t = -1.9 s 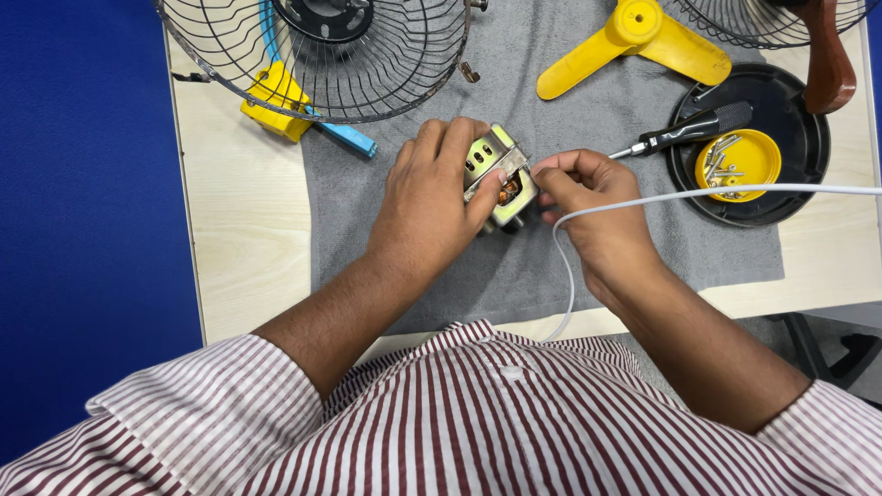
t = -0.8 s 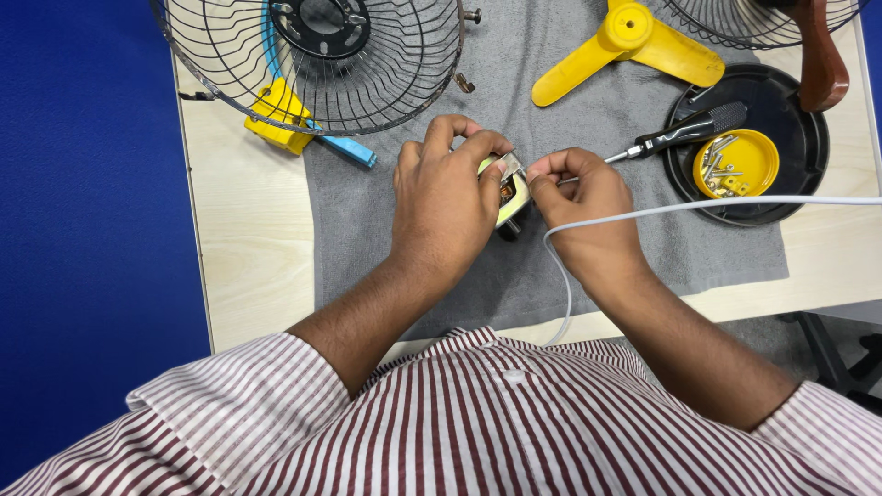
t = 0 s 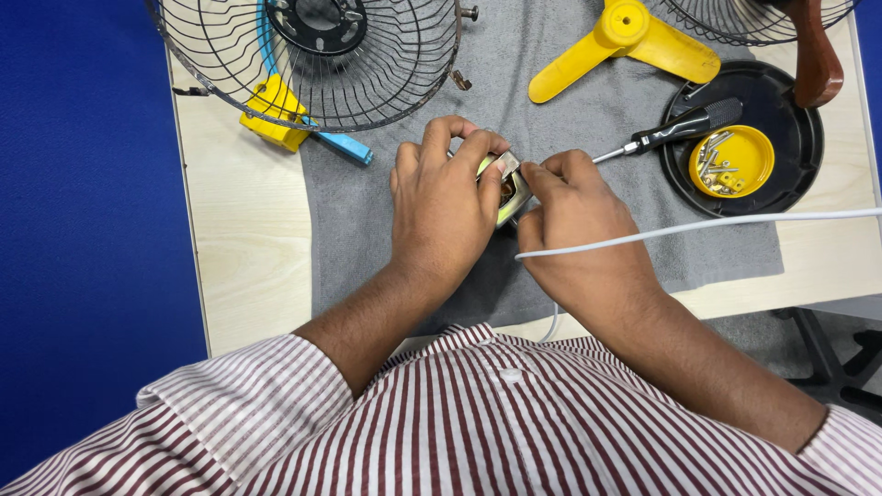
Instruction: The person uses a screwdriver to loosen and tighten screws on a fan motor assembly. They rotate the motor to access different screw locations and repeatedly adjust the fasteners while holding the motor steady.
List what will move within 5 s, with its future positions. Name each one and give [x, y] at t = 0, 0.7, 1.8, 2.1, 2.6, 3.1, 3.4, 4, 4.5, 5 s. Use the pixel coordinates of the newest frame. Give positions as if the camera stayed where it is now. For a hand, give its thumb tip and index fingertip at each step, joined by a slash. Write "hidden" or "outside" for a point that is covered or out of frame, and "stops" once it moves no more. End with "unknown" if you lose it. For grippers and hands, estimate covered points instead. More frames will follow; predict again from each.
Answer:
metal fan motor: [504, 186] [506, 184] [497, 187] [498, 188] [490, 176] [483, 214] [490, 199] [508, 154] stops
black-handled screwdriver: [646, 139] [646, 139] [646, 139] [591, 166] [582, 151] [557, 192] [559, 207] [582, 182] stops
left hand: [500, 171]/[501, 149] [502, 169]/[498, 150] [495, 166]/[498, 145] [506, 176]/[517, 156] [493, 232]/[485, 124] [442, 240]/[531, 179] [494, 266]/[471, 129] [497, 212]/[513, 82] [484, 197]/[465, 180] [481, 192]/[469, 178]
right hand: [536, 215]/[528, 172] [544, 204]/[531, 166] [530, 234]/[527, 166] [595, 191]/[594, 151] [604, 166]/[583, 146] [576, 206]/[552, 182] [583, 222]/[560, 198] [593, 194]/[590, 181] [594, 192]/[583, 173] [587, 194]/[583, 168]

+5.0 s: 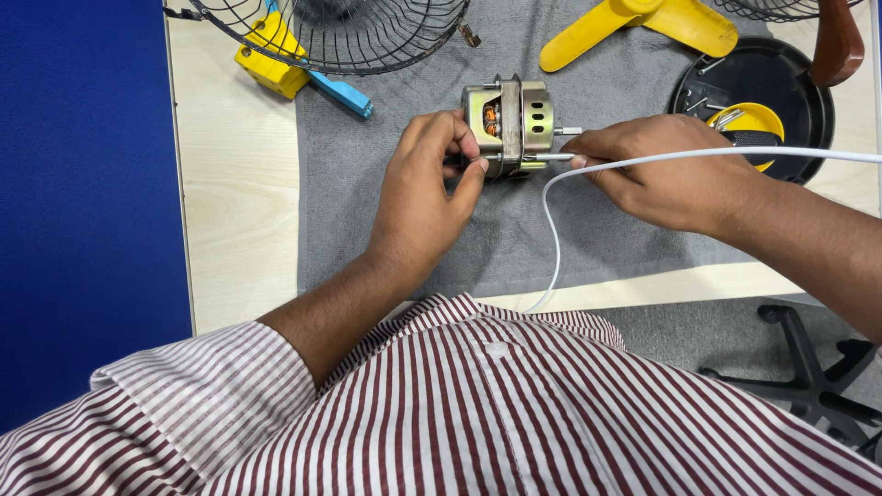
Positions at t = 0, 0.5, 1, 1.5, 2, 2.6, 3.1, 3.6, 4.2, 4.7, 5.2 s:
black-handled screwdriver: [571, 157] [585, 153] [613, 180] [631, 158] [629, 137] [626, 137] [630, 141] [626, 146] [625, 142] [621, 126] [621, 129]
left hand: [481, 165]/[470, 149] [533, 177]/[526, 142] [525, 166]/[523, 152] [520, 176]/[521, 133] [499, 178]/[465, 87] [495, 177]/[463, 91] [495, 178]/[462, 91] [494, 176]/[461, 90] [493, 175]/[459, 89] [492, 175]/[471, 98] [492, 174]/[473, 104]
right hand: [580, 173]/[577, 152] [565, 164]/[582, 134] [583, 214]/[578, 158] [689, 178]/[686, 144] [718, 103]/[702, 127] [705, 104]/[695, 129] [717, 101]/[700, 114] [717, 97]/[707, 92] [722, 72]/[713, 83] [679, 82]/[676, 112] [689, 77]/[683, 123]

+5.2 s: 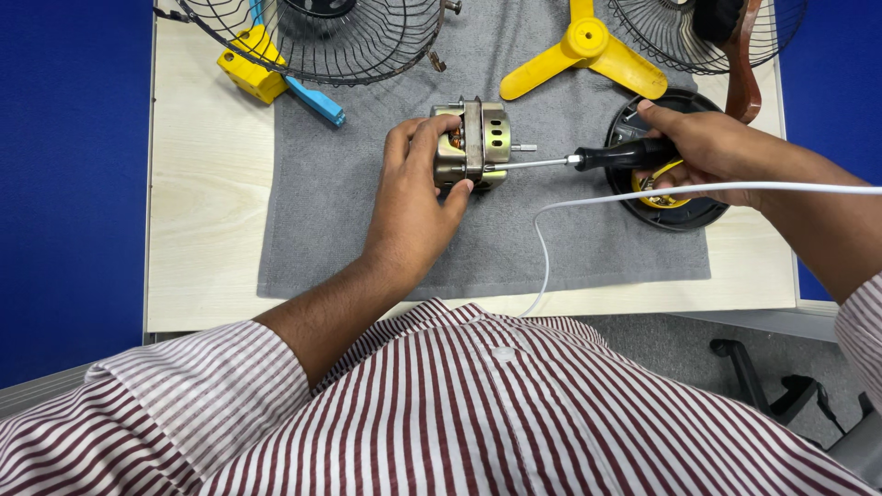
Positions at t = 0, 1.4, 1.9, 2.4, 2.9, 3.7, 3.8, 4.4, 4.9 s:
left hand: [468, 188]/[453, 118] [452, 172]/[446, 139] [454, 175]/[447, 137] [456, 159]/[448, 131] [449, 155]/[447, 131] [453, 161]/[447, 135] [452, 177]/[445, 136] [452, 164]/[445, 137] [450, 180]/[442, 142]
right hand: [650, 116]/[644, 157] [651, 119]/[649, 119] [652, 119]/[648, 119] [651, 117]/[646, 119] [650, 120]/[646, 122] [648, 117]/[652, 122] [649, 118]/[652, 122] [650, 117]/[644, 121] [648, 115]/[644, 120]

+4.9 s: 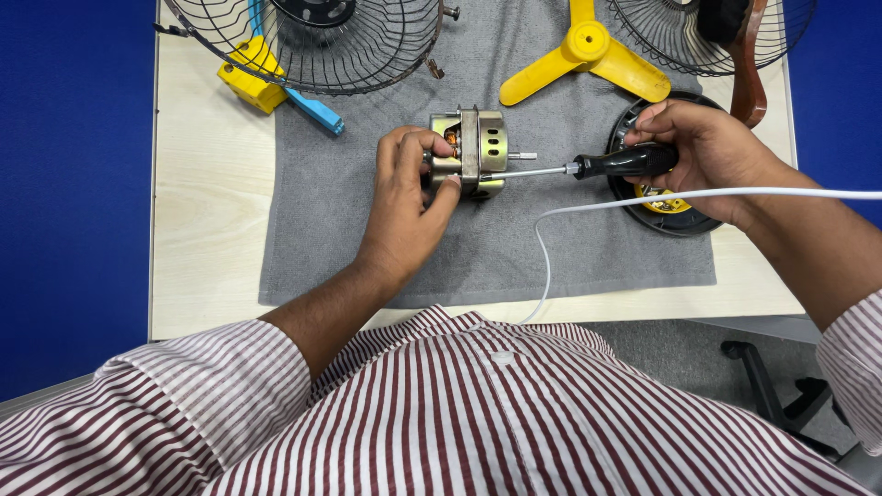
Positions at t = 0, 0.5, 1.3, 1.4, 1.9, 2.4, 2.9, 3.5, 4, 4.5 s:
left hand: [452, 185]/[445, 148] [451, 165]/[448, 143] [450, 185]/[442, 150] [449, 176]/[442, 150] [444, 163]/[444, 144] [445, 184]/[441, 147] [437, 162]/[436, 142] [432, 154]/[437, 138] [438, 165]/[439, 142] [437, 153]/[439, 129]

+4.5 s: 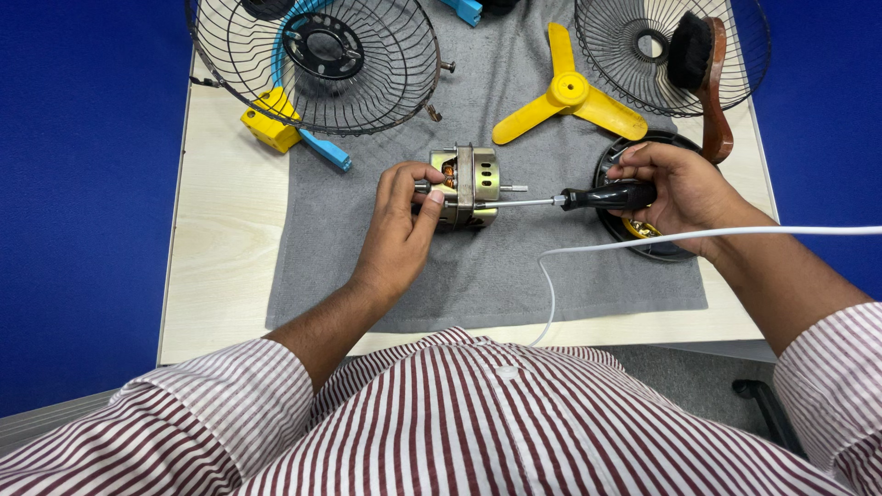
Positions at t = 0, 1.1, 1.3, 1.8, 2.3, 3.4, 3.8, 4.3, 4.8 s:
black-handled screwdriver: [572, 200] [574, 197] [574, 198] [572, 198] [572, 197] [571, 197] [571, 196] [618, 163] [548, 157]
left hand: [441, 190]/[441, 169] [439, 208]/[422, 196] [435, 197]/[423, 193] [437, 199]/[427, 200] [442, 210]/[427, 207] [442, 212]/[429, 204] [442, 205]/[436, 204] stops
right hand: [631, 153]/[625, 160] [633, 150]/[625, 159] [633, 151]/[625, 158] [634, 152]/[629, 159] [632, 154]/[629, 160] [630, 155]/[627, 160] [625, 163]/[629, 160] [678, 148]/[688, 138] [585, 171]/[591, 171]

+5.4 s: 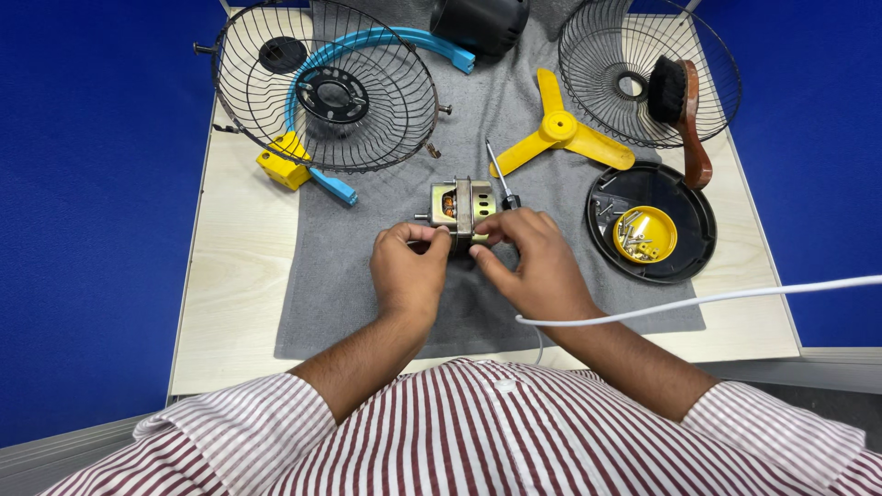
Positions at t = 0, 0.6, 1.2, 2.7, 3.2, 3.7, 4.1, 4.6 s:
left hand: [444, 231]/[436, 244] [440, 232]/[428, 231] [438, 240]/[424, 234] [430, 239]/[423, 241] [432, 238]/[424, 236] [430, 234]/[428, 226] [423, 228]/[423, 222] [415, 231]/[422, 223]
right hand: [479, 255]/[484, 232] [463, 268]/[461, 247] [464, 268]/[461, 249] [476, 253]/[482, 242] stops

